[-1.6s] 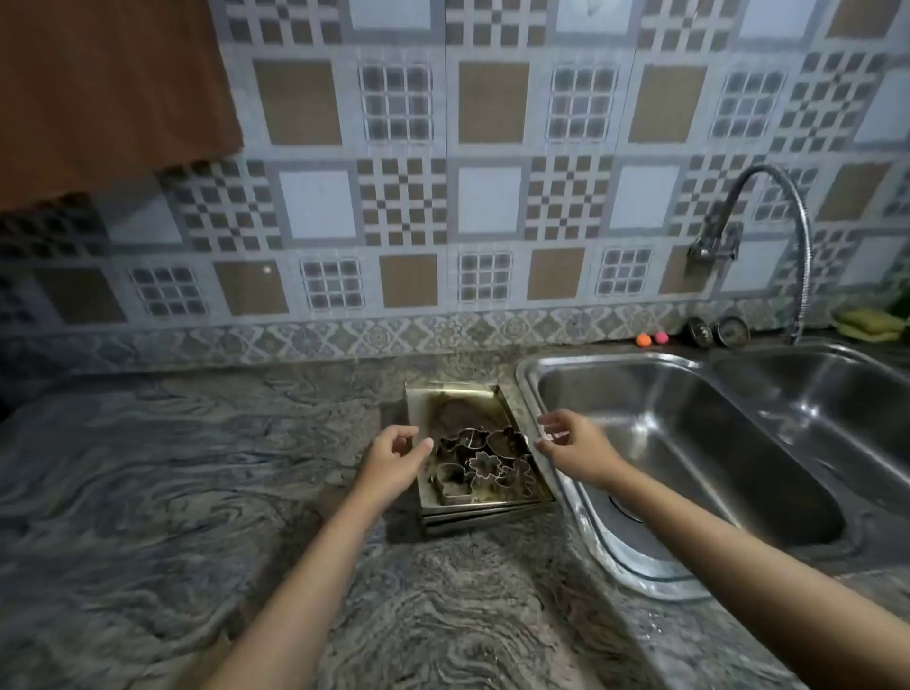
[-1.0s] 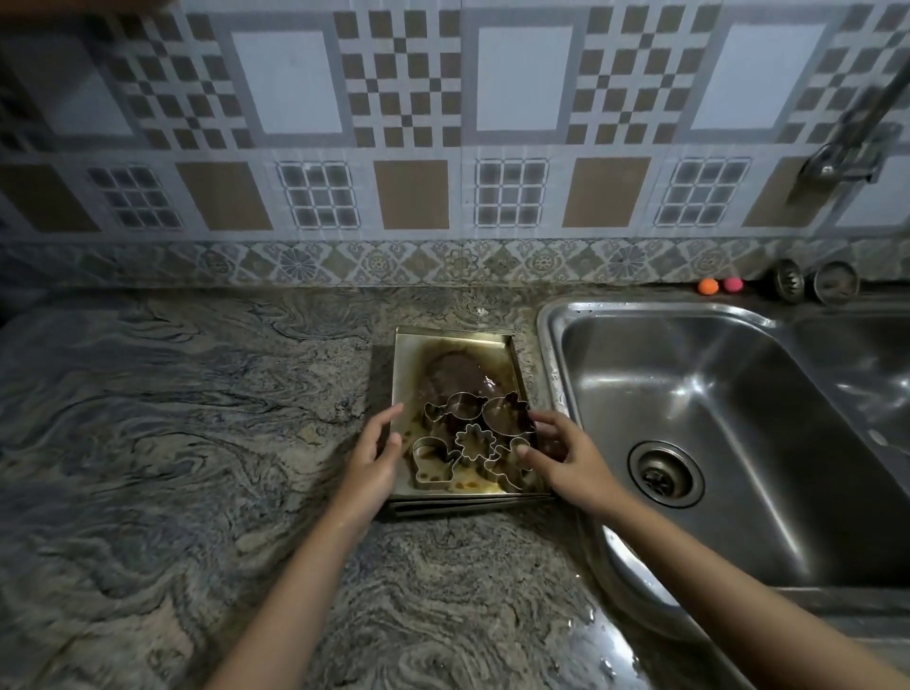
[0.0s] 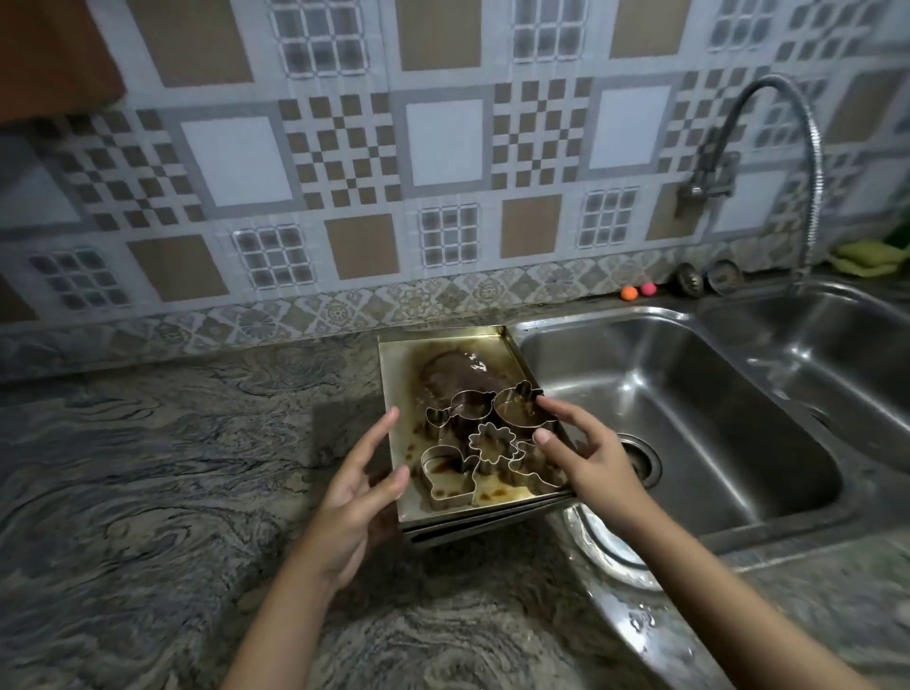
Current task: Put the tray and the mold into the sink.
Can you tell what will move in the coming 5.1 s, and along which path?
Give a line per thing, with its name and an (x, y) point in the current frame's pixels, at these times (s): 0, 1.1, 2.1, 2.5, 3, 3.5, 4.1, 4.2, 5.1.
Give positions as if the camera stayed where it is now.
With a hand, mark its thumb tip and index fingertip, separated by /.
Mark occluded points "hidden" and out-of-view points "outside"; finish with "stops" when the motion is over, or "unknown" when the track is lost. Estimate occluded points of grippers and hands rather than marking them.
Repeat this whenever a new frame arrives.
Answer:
stained metal baking tray: (469, 418) outside (832, 355) (805, 382) (817, 389) stops
stained metal baking tray: (483, 526) outside (879, 407) hidden hidden hidden hidden hidden hidden
dark metal baking tray: (486, 538) outside (882, 411) hidden hidden hidden hidden hidden hidden
bunch of metal cookie molds: (491, 442) outside (862, 367) (839, 397) (860, 401) (848, 404) (835, 412) (834, 413) (863, 434)
left hand: (413, 474)/(402, 410) outside (813, 398)/(797, 363) (792, 426)/(777, 391) (827, 404)/(812, 385) (843, 417)/(799, 389) (844, 430)/(807, 395) (839, 430)/(808, 399) (859, 430)/(864, 424)
right hand: (532, 438)/(533, 402) outside (873, 378)/(861, 353) (845, 403)/(829, 382) (876, 419)/(848, 393) (885, 435)/(837, 386) (883, 438)/(837, 406) (882, 438)/(840, 406) outside/(894, 417)

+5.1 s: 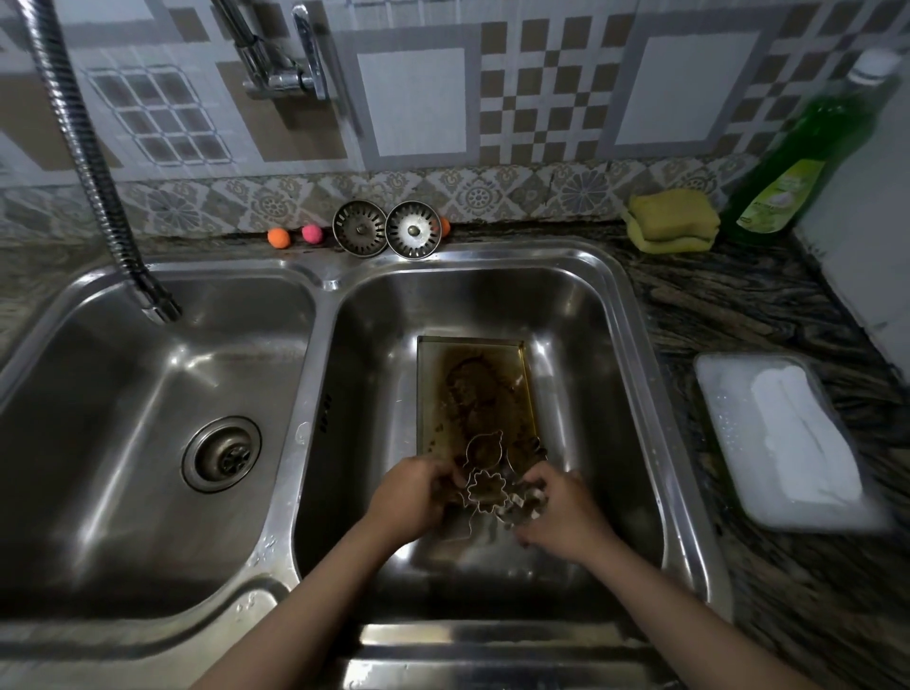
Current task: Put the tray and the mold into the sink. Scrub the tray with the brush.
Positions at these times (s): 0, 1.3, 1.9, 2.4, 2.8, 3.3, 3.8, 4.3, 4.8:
stained metal baking tray: (476, 415) (479, 408) (498, 372) (500, 385) (508, 392) (489, 398) (479, 432) (448, 359) (402, 341)
bunch of metal cookie molds: (488, 488) (489, 535) stops
white scrub brush with green bristles: (803, 432) (803, 432) (803, 432) (787, 428) (688, 390) (440, 380) (526, 316) (397, 410) (424, 386)
left hand: (445, 491)/(462, 483) (435, 433)/(444, 405) (424, 388)/(443, 367) (420, 401)/(440, 371) (414, 398)/(434, 376) (397, 409)/(405, 378) (376, 425)/(384, 394) (345, 389)/(346, 365) (347, 393)/(328, 355)
right hand: (512, 536)/(517, 481) (506, 444)/(516, 422) (557, 409)/(574, 367) (788, 412)/(791, 374) (652, 388)/(699, 294) (428, 383)/(454, 302) (505, 301)/(547, 229) (381, 424)/(407, 340) (412, 393)/(436, 314)

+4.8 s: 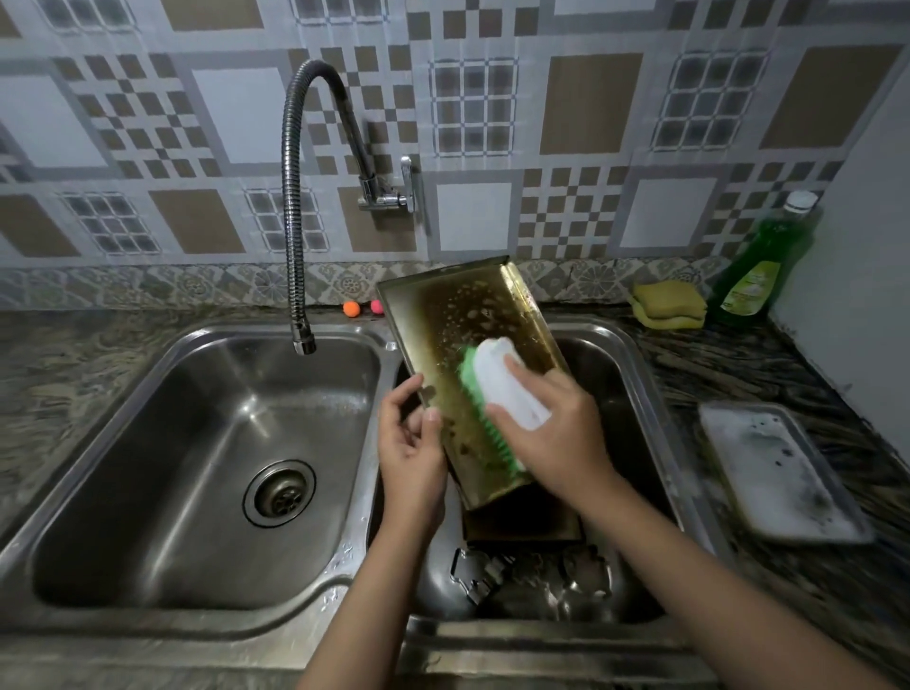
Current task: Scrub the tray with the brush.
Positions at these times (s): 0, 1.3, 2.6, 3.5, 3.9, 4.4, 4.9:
stained metal baking tray: (476, 373) (479, 384) (452, 380) (465, 351) (492, 403) (521, 434) (509, 435)
white scrub brush with green bristles: (503, 396) (472, 436) (518, 422) (523, 411) (488, 381) (516, 349) (488, 351)
left hand: (436, 409)/(427, 378) (441, 424)/(435, 391) (399, 415)/(406, 387) (418, 393)/(432, 365) (436, 422)/(448, 397) (458, 437)/(472, 417) (440, 438)/(452, 419)
right hand: (489, 405)/(507, 349) (459, 438)/(483, 383) (500, 426)/(525, 389) (508, 412)/(540, 362) (480, 381)/(505, 326) (498, 345)/(529, 289) (477, 351)/(496, 294)

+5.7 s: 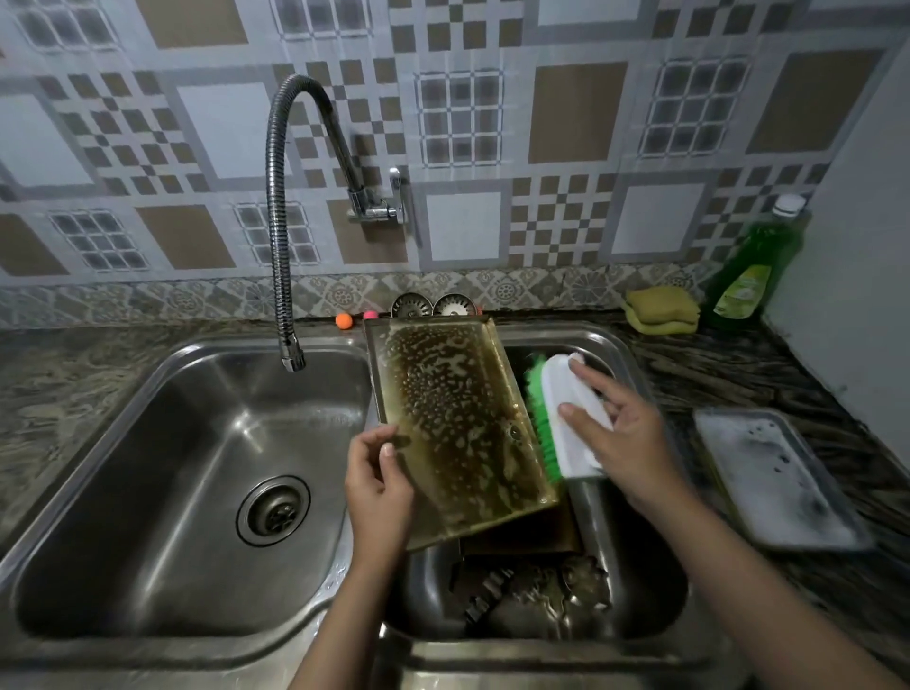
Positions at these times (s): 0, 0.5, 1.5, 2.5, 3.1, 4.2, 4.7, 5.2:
stained metal baking tray: (452, 424) (499, 427) (535, 495) (516, 468) (443, 378) (460, 446) (466, 461) (445, 444)
white scrub brush with green bristles: (567, 415) (587, 397) (561, 444) (491, 410) (528, 450) (521, 461) (543, 436) (536, 418)
left hand: (387, 446)/(397, 431) (422, 455)/(432, 443) (497, 474)/(493, 426) (475, 439)/(463, 406) (403, 382)/(391, 347) (448, 434)/(440, 388) (484, 386)/(503, 380) (371, 487)/(380, 460)
right hand: (560, 408)/(572, 361) (543, 428)/(542, 391) (544, 433)/(562, 386) (473, 412)/(504, 347) (510, 448)/(550, 403) (483, 482)/(514, 408) (510, 485)/(506, 434) (510, 468)/(504, 419)

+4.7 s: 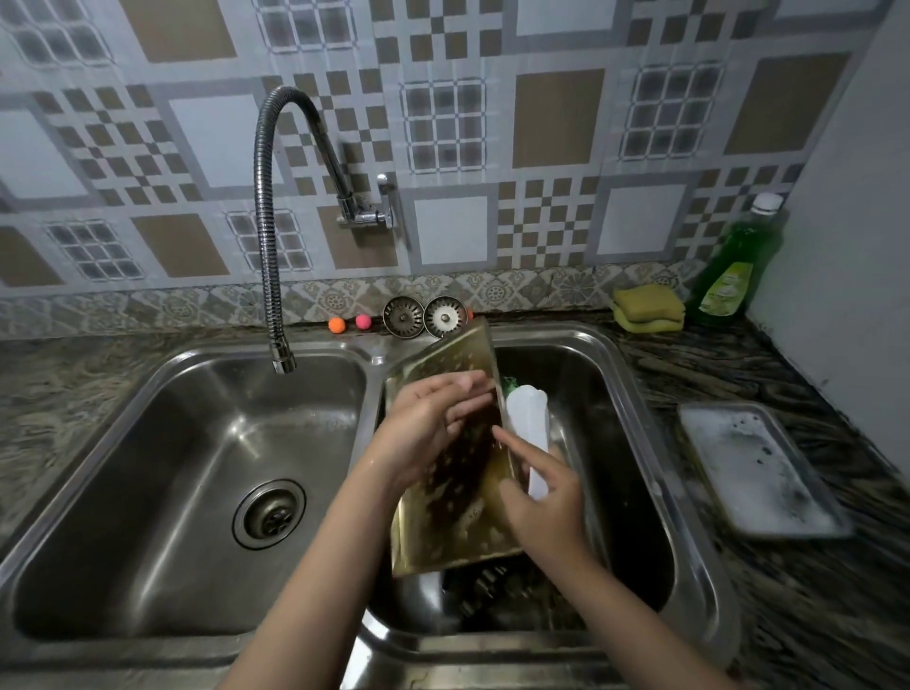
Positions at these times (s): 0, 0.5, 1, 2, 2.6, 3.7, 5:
stained metal baking tray: (455, 458) (433, 442) (257, 470) (264, 515) stops
stained metal baking tray: (485, 490) (485, 490) (485, 490) (485, 490) (503, 455) (541, 436) (494, 380)
white scrub brush with green bristles: (528, 431) (520, 414) (492, 451) (549, 477) (643, 433) (659, 408) (487, 438)
left hand: (470, 384)/(488, 378) (362, 486)/(371, 459) (184, 510)/(190, 475) (456, 454)/(451, 444) (459, 458)/(460, 438) (475, 441)/(478, 411) (429, 408)/(429, 378)
right hand: (496, 480)/(491, 429) (497, 463)/(489, 415) (489, 454)/(477, 430) (529, 497)/(549, 431) (621, 452)/(646, 388) (635, 418)/(671, 340) (472, 446)/(498, 387)

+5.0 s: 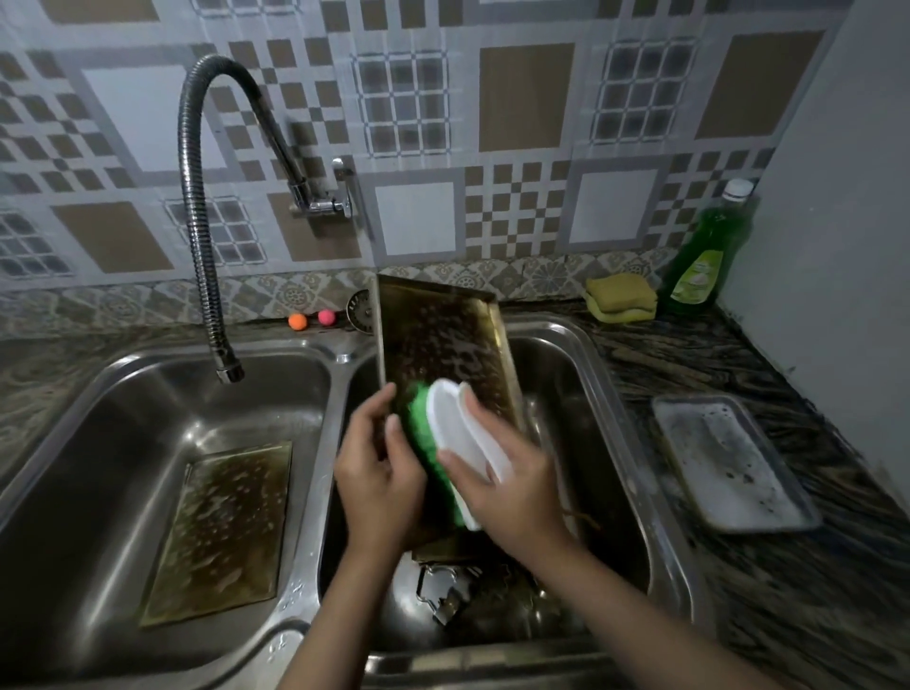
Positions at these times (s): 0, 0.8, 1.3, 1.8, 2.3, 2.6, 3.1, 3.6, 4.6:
stained metal baking tray: (455, 398) (472, 402) (503, 459) (484, 432) (466, 396) (469, 407) (451, 386) (446, 412) (484, 470)
white scrub brush with green bristles: (455, 448) (446, 402) (502, 377) (537, 399) (505, 404) (479, 379) (476, 436) (574, 385) (516, 461)
left hand: (393, 418)/(391, 385) (416, 424)/(415, 396) (433, 455)/(439, 428) (427, 444)/(431, 415) (424, 417)/(427, 393) (435, 429)/(434, 398) (424, 434)/(418, 403) (364, 443)/(365, 414) (434, 445)/(444, 410)
right hand: (440, 457)/(466, 392) (428, 409)/(451, 340) (489, 377)/(515, 319) (520, 397)/(549, 348) (488, 402)/(520, 347) (465, 372)/(492, 316) (460, 439)/(486, 375) (553, 395)/(564, 341) (495, 476)/(509, 419)

